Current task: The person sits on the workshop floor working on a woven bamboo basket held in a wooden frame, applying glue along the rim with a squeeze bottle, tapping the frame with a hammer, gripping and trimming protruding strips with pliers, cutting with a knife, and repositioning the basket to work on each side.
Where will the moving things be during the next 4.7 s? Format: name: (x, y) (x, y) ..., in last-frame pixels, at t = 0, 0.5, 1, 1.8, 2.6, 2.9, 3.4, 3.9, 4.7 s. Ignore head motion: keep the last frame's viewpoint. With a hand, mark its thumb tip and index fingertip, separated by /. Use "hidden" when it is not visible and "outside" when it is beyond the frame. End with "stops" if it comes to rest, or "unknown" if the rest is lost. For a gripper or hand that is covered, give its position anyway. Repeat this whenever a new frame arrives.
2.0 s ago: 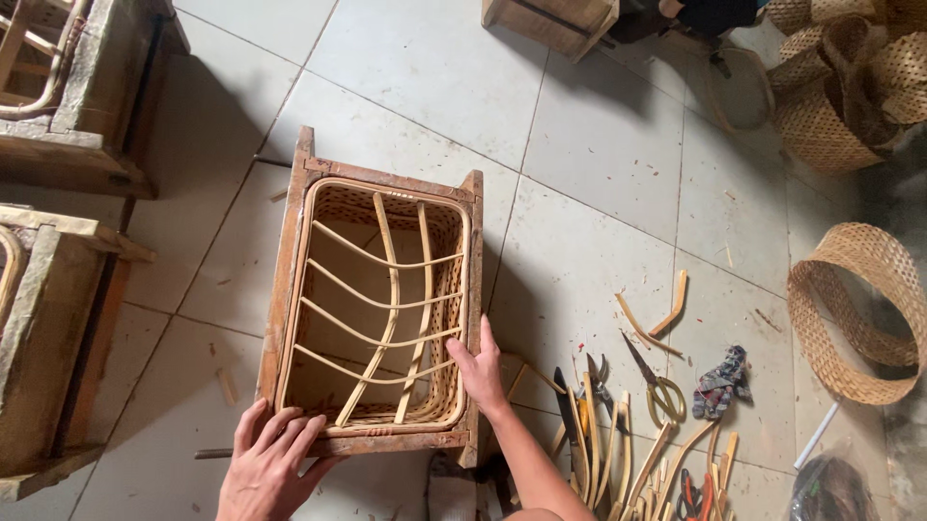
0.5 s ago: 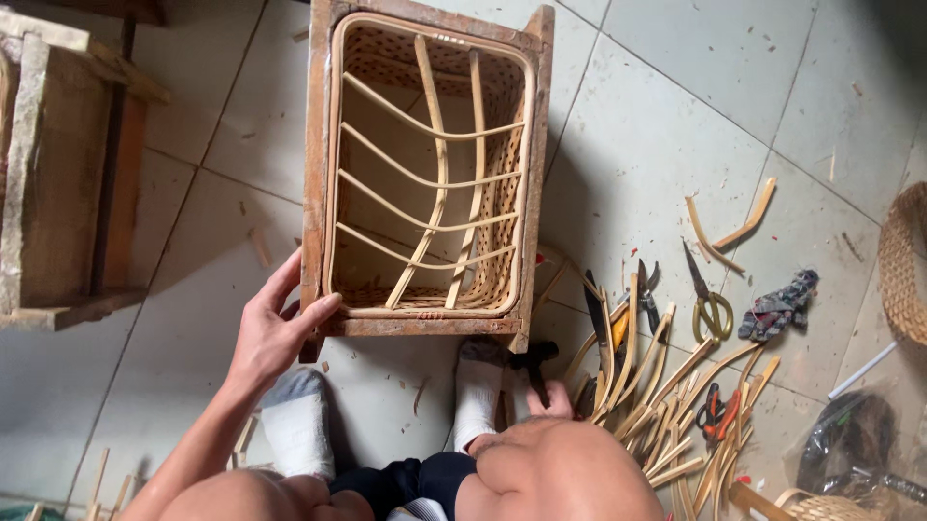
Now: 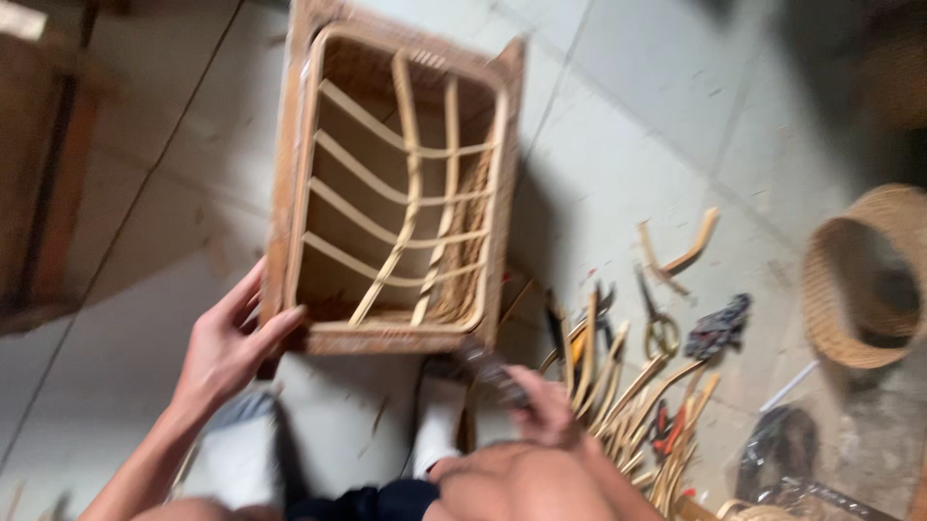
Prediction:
ball-peen hammer: (504, 382) (428, 360) (380, 345) (336, 318) (380, 221) (358, 197) (383, 107) (386, 94) (431, 40)
left hand: (298, 314)/(270, 254) (282, 308)/(263, 260) (240, 298)/(267, 275) (227, 298)/(267, 273) (250, 289)/(276, 268) (261, 288)/(281, 270) (306, 267)/(282, 235) (317, 287)/(284, 242) (352, 344)/(343, 304)
right hand: (500, 404)/(496, 372) (436, 371)/(422, 333) (386, 363)/(377, 322) (347, 343)/(336, 299) (387, 240)/(368, 200) (360, 210)/(347, 172) (369, 120)/(361, 87) (377, 98)/(374, 100) (419, 38)/(408, 41)

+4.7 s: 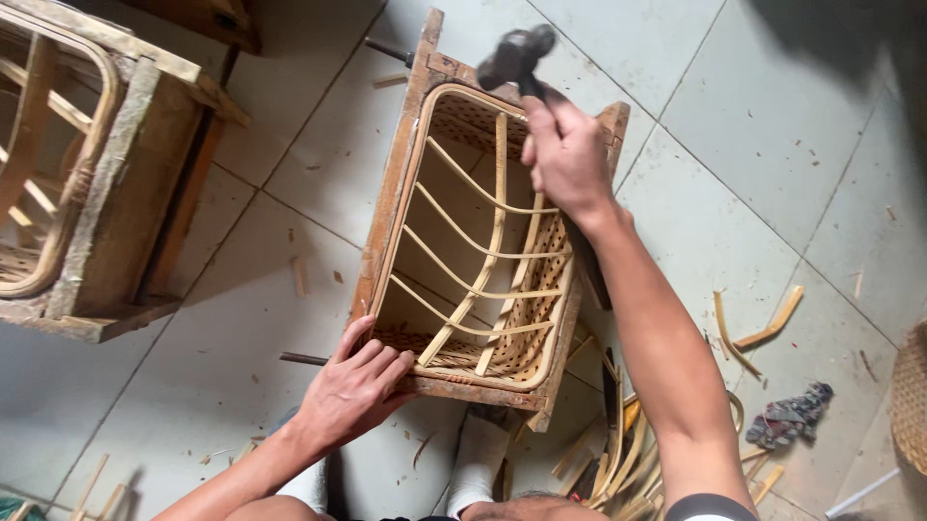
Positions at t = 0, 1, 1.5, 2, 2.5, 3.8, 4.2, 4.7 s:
woven bamboo basket in wooden frame: (485, 239) (486, 243) (486, 250) (484, 247) (490, 249) (478, 259) (460, 258) (447, 268)
ball-peen hammer: (542, 109) (650, 186) (639, 238) (624, 334) (598, 421) (615, 454) (557, 454) (547, 445)
left hand: (412, 394)/(410, 354) (402, 394)/(436, 365) (374, 342)/(352, 293) (370, 330)/(354, 278) (371, 336)/(356, 278) (341, 340)/(339, 307) (325, 347)/(322, 314) (312, 350)/(307, 317)
right hand: (530, 107)/(516, 106) (643, 173)/(627, 190) (636, 211)/(619, 226) (613, 324)/(604, 318) (580, 430)/(572, 426) (585, 465)/(602, 454) (533, 464)/(550, 456) (614, 479)/(621, 470)

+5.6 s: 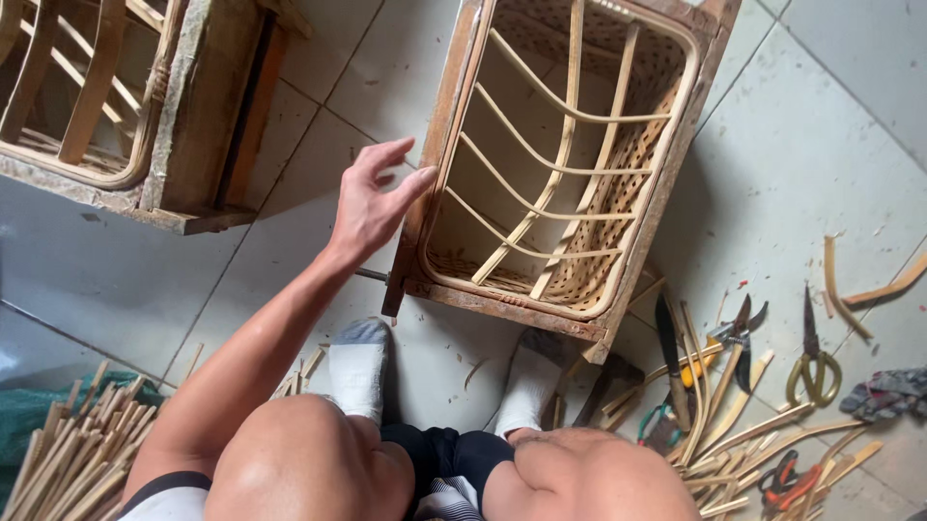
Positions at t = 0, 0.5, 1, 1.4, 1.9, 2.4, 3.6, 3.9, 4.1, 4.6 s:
woven bamboo basket in wooden frame: (558, 159) (558, 159) (558, 159) (566, 137) (560, 131) (555, 134) (552, 127) (556, 138) (552, 150) (546, 142)
red-handled pliers: (613, 372) (601, 296) (527, 218) (514, 198) (505, 195) (507, 232) (483, 278) (551, 224) (559, 86) (531, 78)
left hand: (428, 173)/(413, 140) (556, 280)/(580, 239) (423, 189)/(437, 161) (442, 216)/(425, 165) (444, 215)/(427, 166) (423, 251)/(418, 202) (423, 260)/(412, 223) (424, 200)/(420, 175) (471, 95)/(451, 63) (483, 95)/(457, 50)
right hand: (524, 513)/(525, 489) (607, 329)/(604, 309) (542, 287)/(531, 264) (561, 241)/(570, 227) (555, 245)/(561, 228) (562, 285)/(554, 259) (552, 319)/(539, 287) (601, 258)/(584, 237) (609, 152)/(584, 133) (573, 141)/(581, 143)

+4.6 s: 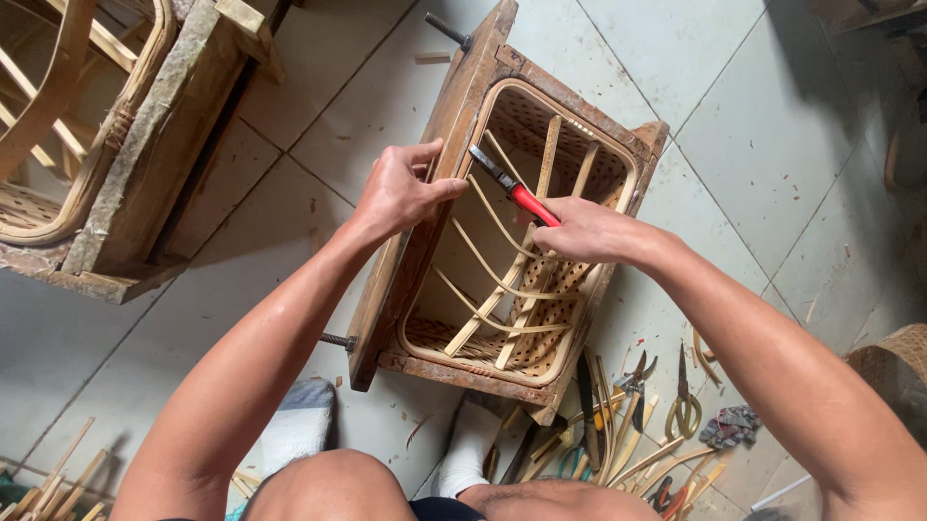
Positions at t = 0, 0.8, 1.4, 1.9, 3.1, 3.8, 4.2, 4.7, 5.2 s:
woven bamboo basket in wooden frame: (510, 232) (505, 234) (507, 244) (498, 257) (499, 269) (503, 267) (503, 266) (491, 271) (491, 270)
red-handled pliers: (514, 190) (559, 160) (578, 182) (538, 185) (610, 219) (629, 269) (621, 286) stops
left hand: (463, 187)/(437, 140) (476, 153)/(448, 117) (500, 86)/(527, 45) (489, 99)/(498, 91) (507, 113)/(511, 106) (442, 148)/(429, 108) (523, 151)/(539, 129) (538, 165)/(587, 152) (546, 172)/(586, 153)
right hand: (538, 239)/(539, 237) (577, 215)/(558, 201) (591, 213)/(557, 206) (545, 220)/(517, 208) (616, 253)/(589, 240) (618, 281)/(615, 293) (625, 248)/(628, 239) (561, 173)/(552, 153) (561, 171)/(557, 157)

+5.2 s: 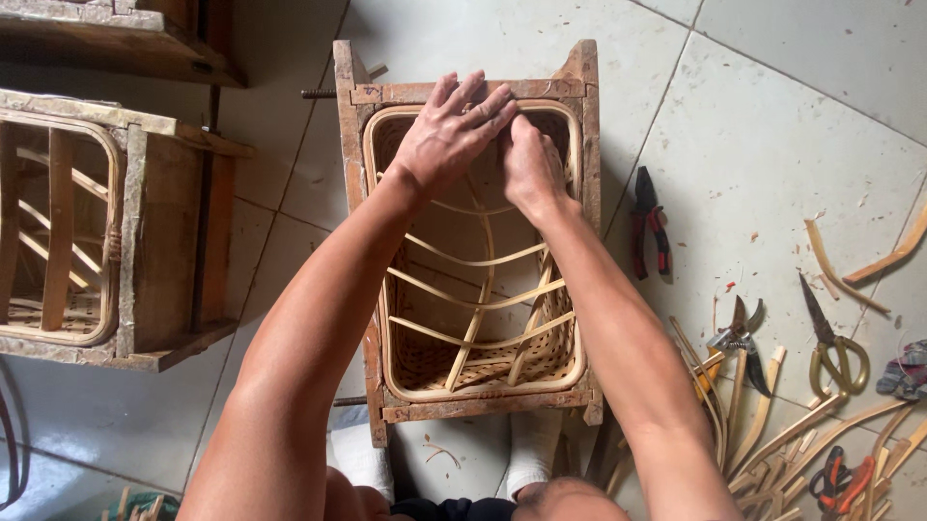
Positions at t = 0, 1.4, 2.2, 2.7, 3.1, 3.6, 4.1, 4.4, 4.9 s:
red-handled pliers: (647, 221) (647, 221) (700, 208) (411, 172) (411, 156) (417, 173) (433, 165) (554, 245) (627, 427)
left hand: (497, 127)/(535, 86) (382, 119)/(358, 79) (381, 125)/(368, 88) (402, 116)/(334, 57) (406, 116)/(338, 56) (413, 123)/(347, 60) (405, 117)/(331, 44) (401, 115)/(336, 46) (370, 138)/(321, 57)
right hand: (505, 119)/(501, 105) (648, 220)/(670, 195) (695, 205)/(688, 209) (464, 203)/(444, 189) (468, 176)/(454, 174) (473, 197)/(455, 196) (469, 179)/(467, 183) (577, 301)/(572, 264) (593, 430)/(622, 406)

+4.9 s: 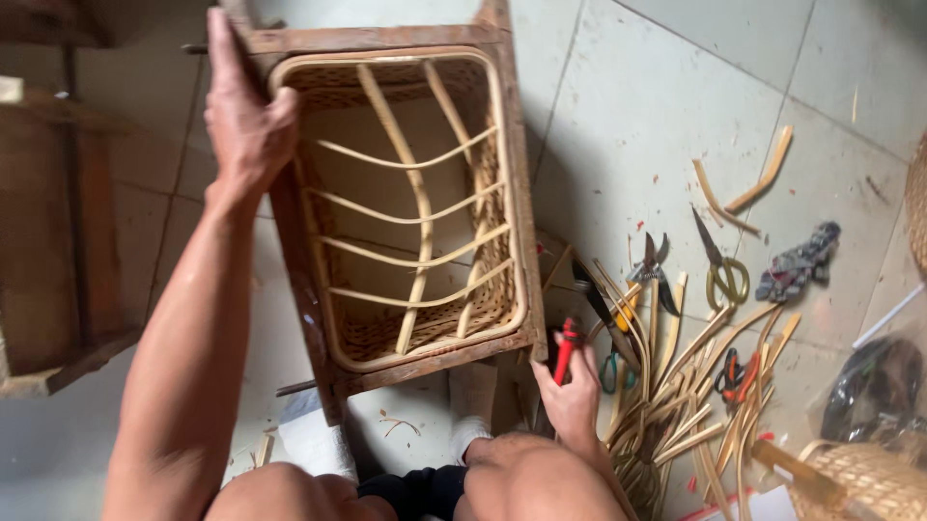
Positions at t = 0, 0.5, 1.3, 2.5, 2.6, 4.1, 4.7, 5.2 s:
woven bamboo basket in wooden frame: (403, 210) (370, 199) (365, 180) (388, 206) (389, 212) (372, 226) (369, 219) (370, 210)
ball-peen hammer: (554, 354) (554, 354) (554, 354) (554, 354) (554, 354) (555, 193) (397, 104) (270, 121)
red-handled pliers: (566, 352) (538, 308) (557, 235) (584, 102) (598, 129) (593, 189) stops
left hand: (275, 96)/outside (218, 115)/(126, 19) (195, 111)/(127, 17) (249, 297)/(221, 311) (255, 316)/(233, 324) (218, 242)/(183, 206) (227, 235)/(201, 199) (234, 230)/(208, 197)
right hand: (537, 364)/(560, 337) (533, 332)/(546, 319) (543, 268)/(561, 268) (571, 132)/(586, 130) (580, 150)/(602, 151) (573, 216)/(561, 219) (416, 133)/(426, 148) (298, 133)/(292, 99)

